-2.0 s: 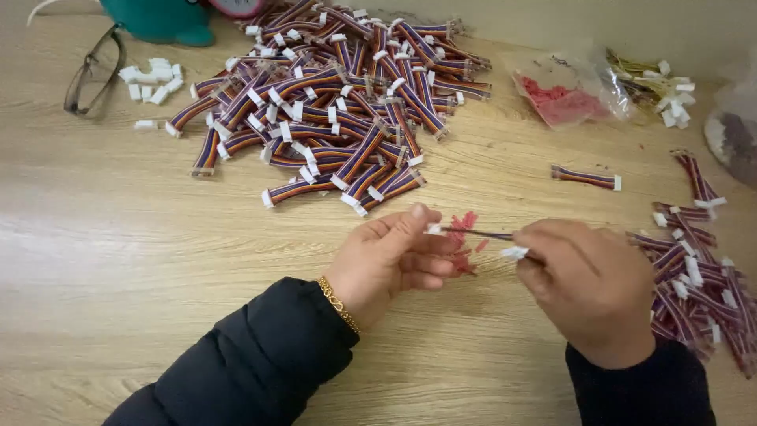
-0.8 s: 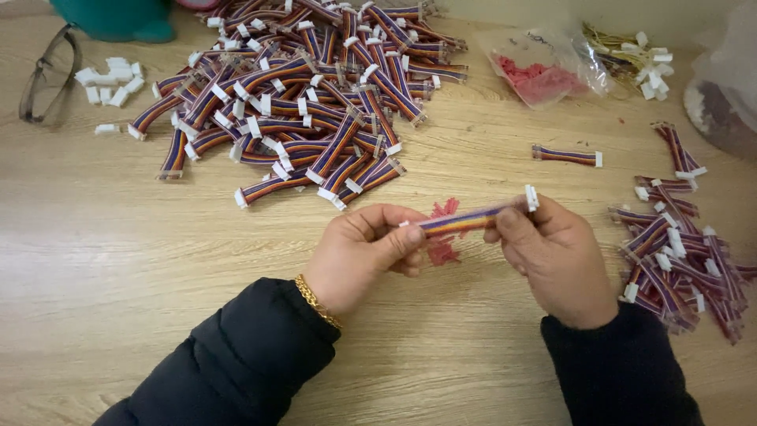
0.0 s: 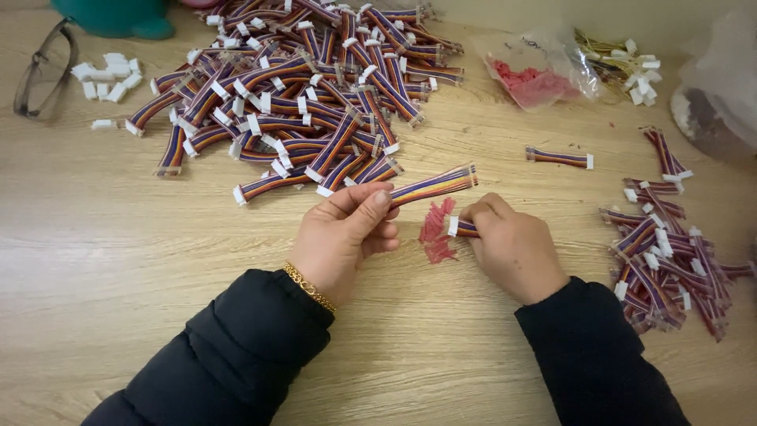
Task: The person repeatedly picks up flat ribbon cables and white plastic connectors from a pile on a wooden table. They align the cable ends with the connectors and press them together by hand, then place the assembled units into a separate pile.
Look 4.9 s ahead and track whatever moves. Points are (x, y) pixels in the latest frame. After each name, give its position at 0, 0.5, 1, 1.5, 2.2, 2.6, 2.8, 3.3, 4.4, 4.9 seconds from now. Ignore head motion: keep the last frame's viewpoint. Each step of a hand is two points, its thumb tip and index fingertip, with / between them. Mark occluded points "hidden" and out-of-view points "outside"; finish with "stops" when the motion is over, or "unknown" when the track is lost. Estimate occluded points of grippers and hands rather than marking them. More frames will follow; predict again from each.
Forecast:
striped ribbon cable with white connector: (431, 187) (422, 183) (424, 189) (447, 211) (453, 246) (451, 254) (451, 253) (446, 256) (460, 261) (456, 265)
striped ribbon cable with white connector: (471, 230) (526, 223) (521, 223) (513, 245) (485, 257) (480, 265) (484, 263) (476, 268) (490, 270) (484, 276)
left hand: (386, 195)/(391, 191) (379, 191)/(384, 188) (386, 196)/(389, 192) (405, 224)/(414, 203) (432, 250)/(427, 232) (433, 254)/(425, 243) (429, 256)/(424, 246) (429, 256)/(422, 246) (435, 270)/(439, 257) (443, 276)/(445, 266)
right hand: (471, 236)/(469, 219) (484, 225)/(472, 210) (487, 223)/(482, 221) (465, 257)/(462, 234) (443, 261)/(439, 234) (444, 269)/(434, 239) (443, 269)/(435, 234) (445, 270)/(434, 242) (456, 268)/(464, 275) (457, 273)/(465, 282)

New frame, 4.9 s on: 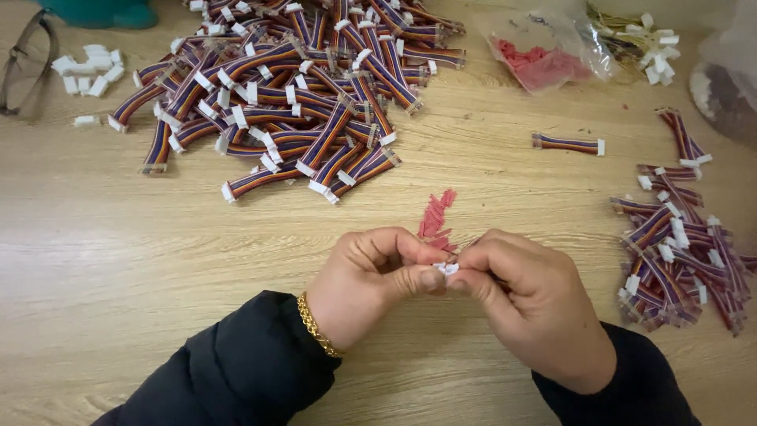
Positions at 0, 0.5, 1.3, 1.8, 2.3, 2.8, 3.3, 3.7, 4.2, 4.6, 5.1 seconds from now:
striped ribbon cable with white connector: (454, 263) (449, 255) (445, 246) (291, 94) (268, 133) stops
striped ribbon cable with white connector: (483, 277) (497, 265) (481, 260) (561, 136) (649, 108) (555, 156) (530, 160) (481, 192) (471, 192) (474, 187) (433, 184)
striped ribbon cable with white connector: (568, 144) (568, 144) (568, 144) (570, 133) (574, 119) (453, 192) (430, 162) (413, 154) (416, 157) stops
left hand: (439, 277)/(442, 266) (428, 259)/(436, 246) (428, 252)/(432, 242) (270, 123)/(259, 94) (358, 168)/(357, 127) (406, 213)/(416, 198) (377, 184)/(386, 171) (361, 175)/(370, 164) (366, 177)/(376, 167) stops
right hand: (453, 274)/(463, 284) (464, 260)/(470, 269) (452, 256)/(459, 268) (527, 139)/(555, 126) (623, 102)/(630, 123) (515, 159)/(503, 169) (500, 152)/(489, 172) (459, 201)/(465, 192) (455, 198)/(458, 191) (451, 195)/(456, 181) (422, 193)/(429, 184)

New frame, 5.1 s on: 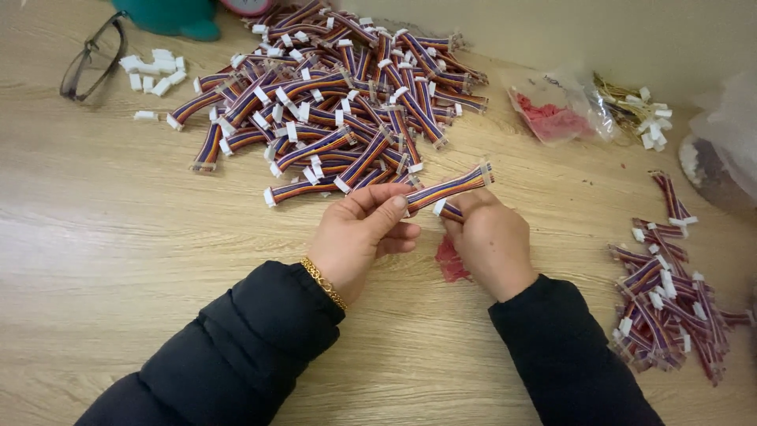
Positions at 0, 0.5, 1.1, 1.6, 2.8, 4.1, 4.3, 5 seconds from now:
striped ribbon cable with white connector: (453, 213) (512, 221) (476, 255) (470, 264) (483, 247) (472, 247) (499, 236) (462, 247)
striped ribbon cable with white connector: (448, 189) (438, 182) (449, 223) (451, 234) (462, 232) (454, 230) (457, 229) (469, 234)
left hand: (404, 200)/(410, 192) (397, 196)/(402, 187) (426, 224)/(430, 203) (437, 236)/(432, 206) (434, 228)/(435, 232) (426, 225)/(432, 230) (416, 221)/(423, 217) (415, 224)/(423, 223)
right hand: (442, 220)/(449, 212) (473, 230)/(463, 219) (473, 255)/(450, 233) (449, 267)/(449, 230) (447, 249)/(448, 226) (463, 247)/(439, 219) (458, 255)/(465, 208) (460, 255)/(464, 267)

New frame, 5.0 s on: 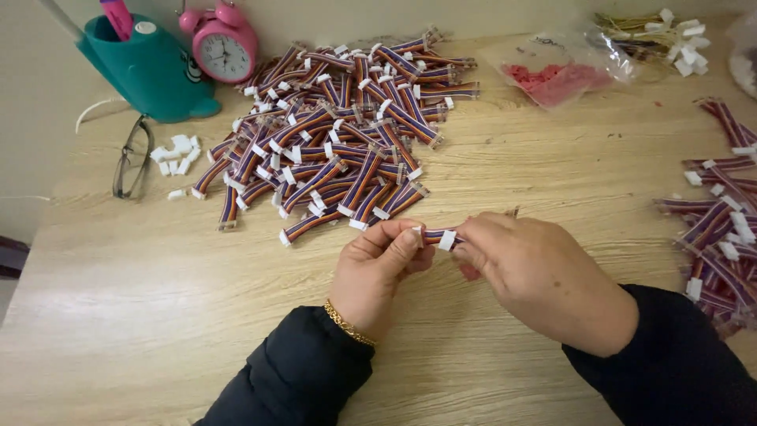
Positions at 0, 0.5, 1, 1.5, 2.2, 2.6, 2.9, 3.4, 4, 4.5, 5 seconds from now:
striped ribbon cable with white connector: (462, 245) (456, 254) (458, 257) (458, 254) (455, 244) (455, 241) (425, 202) (433, 203) (422, 198) (433, 205) (454, 241)
left hand: (412, 234)/(422, 229) (425, 246)/(430, 242) (432, 254)/(439, 246) (431, 250)/(439, 245) (418, 235)/(412, 208) (427, 239)/(431, 229) (379, 208)/(385, 205) (384, 211)/(389, 208) (377, 206)/(382, 205) (390, 213)/(395, 209) (429, 243)/(428, 227)
right hand: (460, 254)/(470, 265) (457, 255)/(474, 263) (453, 259)/(472, 266) (459, 251)/(476, 267) (453, 237)/(452, 247) (450, 243)/(445, 247) (502, 203)/(496, 203) (493, 223)/(495, 222) (497, 218)/(491, 206) (484, 215)/(481, 211) (447, 247)/(436, 241)

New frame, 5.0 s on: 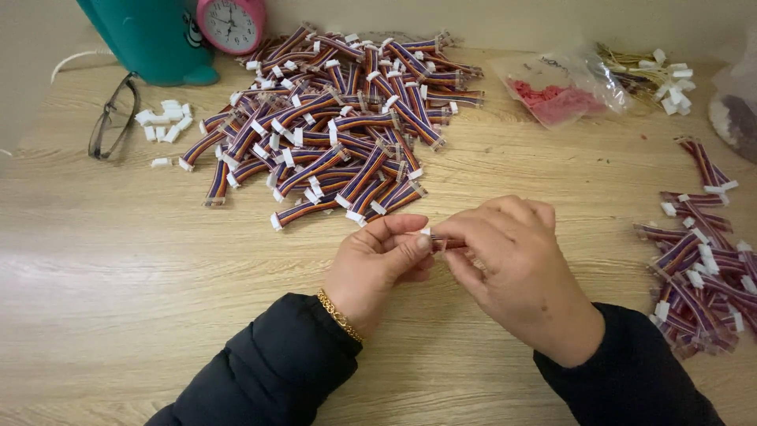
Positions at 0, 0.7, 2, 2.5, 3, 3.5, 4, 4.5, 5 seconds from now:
striped ribbon cable with white connector: (452, 241) (446, 247) (437, 209) (429, 213) (433, 218) (446, 217) (446, 217) (447, 219) (453, 222)
small heap of ribbon cables: (703, 270) (703, 270) (689, 273) (607, 238) (607, 238) (607, 238) (608, 239) (607, 243) (616, 235)
pair of striped ribbon cables: (706, 166) (706, 166) (706, 166) (709, 154) (665, 155) hidden hidden hidden hidden
left hand: (425, 242)/(424, 225) (423, 247)/(421, 239) (387, 223)/(392, 213) (381, 223)/(386, 213) (386, 226)/(391, 216) (395, 225)/(400, 216) (397, 225)/(402, 213) (398, 225)/(402, 215) (403, 225)/(408, 216)
right hand: (447, 246)/(437, 239) (443, 248)/(431, 209) (708, 230)/(733, 213) (731, 153)/(726, 144) (659, 167)/(659, 160) (665, 154)/(681, 146) (662, 220)/(635, 205) (617, 212)/(614, 198) outside

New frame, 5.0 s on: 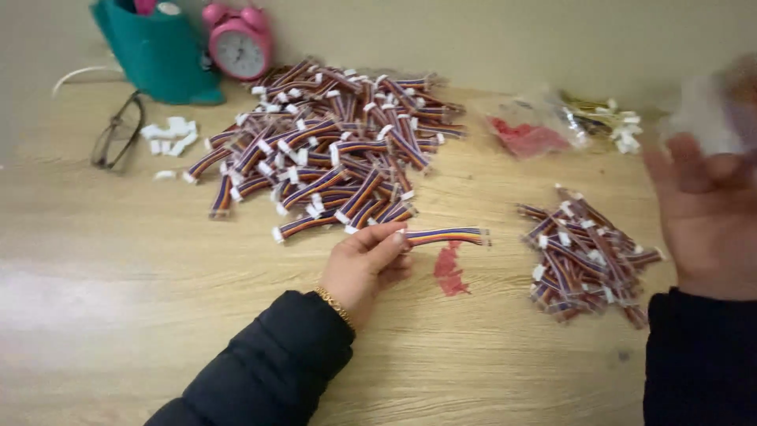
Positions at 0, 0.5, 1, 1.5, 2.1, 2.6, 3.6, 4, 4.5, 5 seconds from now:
striped ribbon cable with white connector: (445, 235) (441, 234) (432, 241) (434, 248) (438, 253) (444, 250) (348, 163) hidden hidden hidden
striped ribbon cable with white connector: hidden (636, 241) (457, 255) (452, 255) (461, 257) (465, 254) (564, 193) (560, 229) (542, 220) (468, 263)
left hand: (400, 237)/(403, 230) (397, 236)/(401, 228) (403, 244)/(407, 234) (407, 251)/(413, 242) (418, 257)/(422, 251) (416, 255)/(420, 248) (330, 189)/(312, 164) (371, 213)/(357, 175) (409, 244)/(411, 216) (430, 265)/(432, 259)
right hand: (748, 146)/(741, 117) (651, 206)/(658, 212) (437, 254)/(444, 264) (433, 251)/(440, 264) (434, 254)/(438, 269) (435, 255)/(447, 265) (528, 197)/(540, 202) (538, 248)/(561, 245) (508, 241)/(524, 239) (438, 282)/(437, 273)

